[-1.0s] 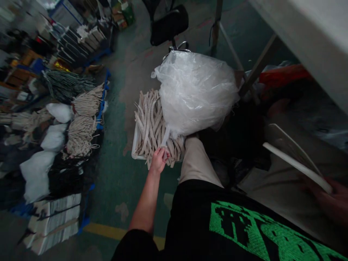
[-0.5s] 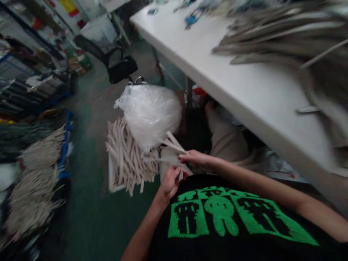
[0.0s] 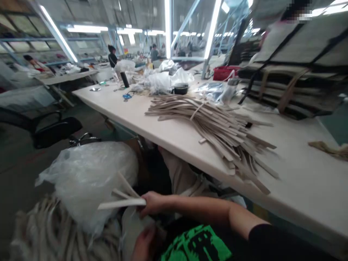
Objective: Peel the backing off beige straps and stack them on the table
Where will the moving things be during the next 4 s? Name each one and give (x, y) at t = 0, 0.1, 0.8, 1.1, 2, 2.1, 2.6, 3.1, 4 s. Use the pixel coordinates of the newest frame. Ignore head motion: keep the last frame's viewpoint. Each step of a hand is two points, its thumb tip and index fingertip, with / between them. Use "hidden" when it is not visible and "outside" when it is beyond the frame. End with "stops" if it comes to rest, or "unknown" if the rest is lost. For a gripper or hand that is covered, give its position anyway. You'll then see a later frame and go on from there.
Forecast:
bunch of beige straps: (132, 199) (133, 194) (144, 190) (138, 187) (148, 180) (148, 180) (146, 184) (148, 204) (147, 203)
clear plastic sleeve: (153, 227) (157, 226) (141, 215) (146, 218) (147, 204) (148, 203) (138, 208) (113, 209) (115, 213)
left hand: (157, 218)/(158, 217) (157, 221)/(157, 223) (148, 214)/(148, 215) (154, 216)/(153, 219) unknown
right hand: (142, 221)/(139, 212) (141, 215)/(139, 209) (140, 208)/(148, 210) (138, 208)/(143, 207) (145, 197)/(150, 197) (145, 197)/(150, 197) (145, 194)/(147, 197) (150, 218)/(159, 219) (151, 217)/(156, 216)

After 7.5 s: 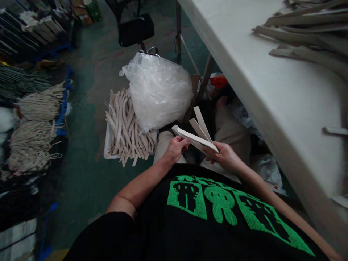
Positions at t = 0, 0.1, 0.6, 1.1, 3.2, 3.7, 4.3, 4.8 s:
bunch of beige straps: (204, 137) (203, 134) (216, 142) (228, 153) (203, 139) (229, 138) (227, 140) (224, 140)
clear plastic sleeve: (178, 131) (180, 130) (191, 138) (161, 131) hidden hidden hidden hidden
beige strap: (195, 143) (195, 141) (200, 146) (168, 142) hidden hidden hidden hidden
left hand: (192, 138)/(188, 139) (195, 139)/(192, 139) (189, 132)/(193, 131) (150, 107)/(153, 108) unknown
right hand: (201, 147)/(203, 151) (200, 145)/(202, 148) (210, 155)/(207, 158) (219, 157)/(211, 157) (201, 146)/(199, 153) (221, 142)/(218, 154) (218, 140)/(217, 150) (214, 141)/(215, 151)

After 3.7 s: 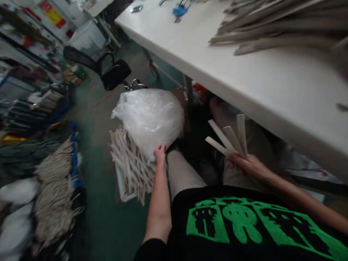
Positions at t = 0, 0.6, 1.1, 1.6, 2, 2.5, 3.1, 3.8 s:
bunch of beige straps: (234, 146) (233, 149) (230, 149) (229, 151) (201, 156) (193, 152) (214, 156) (203, 155)
clear plastic sleeve: hidden hidden hidden (165, 191) (164, 170) (177, 168) (172, 162) (173, 160)
left hand: (164, 143)/(165, 147) (154, 163)/(149, 161) (150, 165)/(151, 167) (166, 184)/(166, 188) (170, 169)/(169, 167) (181, 168)/(184, 164) (173, 158)/(172, 161) (177, 158)/(176, 160)
right hand: (228, 154)/(231, 167) (223, 151)/(227, 162) (220, 153)/(226, 163) (218, 154)/(223, 162) (194, 171)/(192, 168) (188, 171)/(191, 166) (207, 170)/(211, 180) (200, 170)/(204, 171)

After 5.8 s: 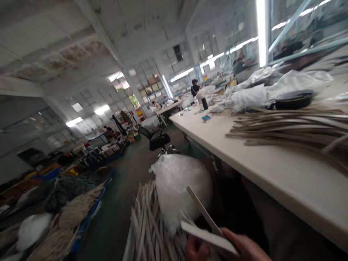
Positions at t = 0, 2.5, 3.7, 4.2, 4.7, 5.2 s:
bunch of beige straps: hidden hidden (249, 182) (260, 217) (271, 249) (271, 247)
clear plastic sleeve: hidden outside (231, 246) (129, 254) hidden hidden
beige strap: hidden outside (233, 229) (135, 260) hidden hidden

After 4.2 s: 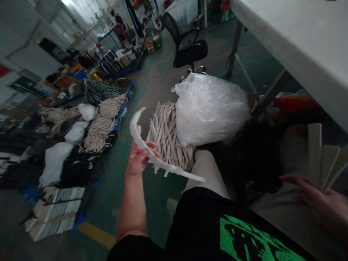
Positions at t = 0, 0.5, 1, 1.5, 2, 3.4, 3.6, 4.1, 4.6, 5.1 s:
bunch of beige straps: (331, 181) (289, 191) (288, 189) (294, 186) (261, 164) (330, 139) (329, 141) (288, 135) (306, 193) outside
clear plastic sleeve: hidden hidden hidden (181, 147) (210, 159) (267, 171) (272, 172) (240, 150) (218, 150) (222, 150)
beige strap: hidden hidden hidden hidden hidden hidden hidden hidden (254, 203) (265, 177)

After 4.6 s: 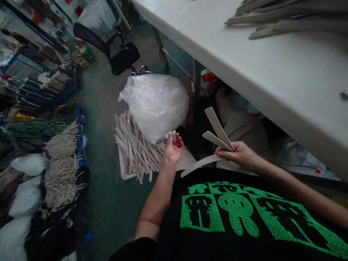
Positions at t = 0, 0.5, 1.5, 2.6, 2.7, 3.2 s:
bunch of beige straps: (222, 138) (241, 131) (201, 135) (219, 143) (209, 139) (215, 133)
clear plastic sleeve: (172, 136) (175, 134) (185, 139) (190, 137) (194, 135) (204, 136)
beige strap: (202, 162) (204, 140) (200, 141) (209, 144) (207, 141) (216, 142)
left hand: (169, 134)/(174, 134) (171, 134)/(178, 131) (198, 140)/(201, 142) (204, 139)/(201, 138) (208, 140)/(205, 140) (211, 139)/(208, 138)
right hand: (215, 152)/(217, 155) (227, 142)/(230, 146) (205, 139)/(210, 143) (219, 148)/(210, 136) (218, 147)/(209, 134) (222, 144)/(215, 132)

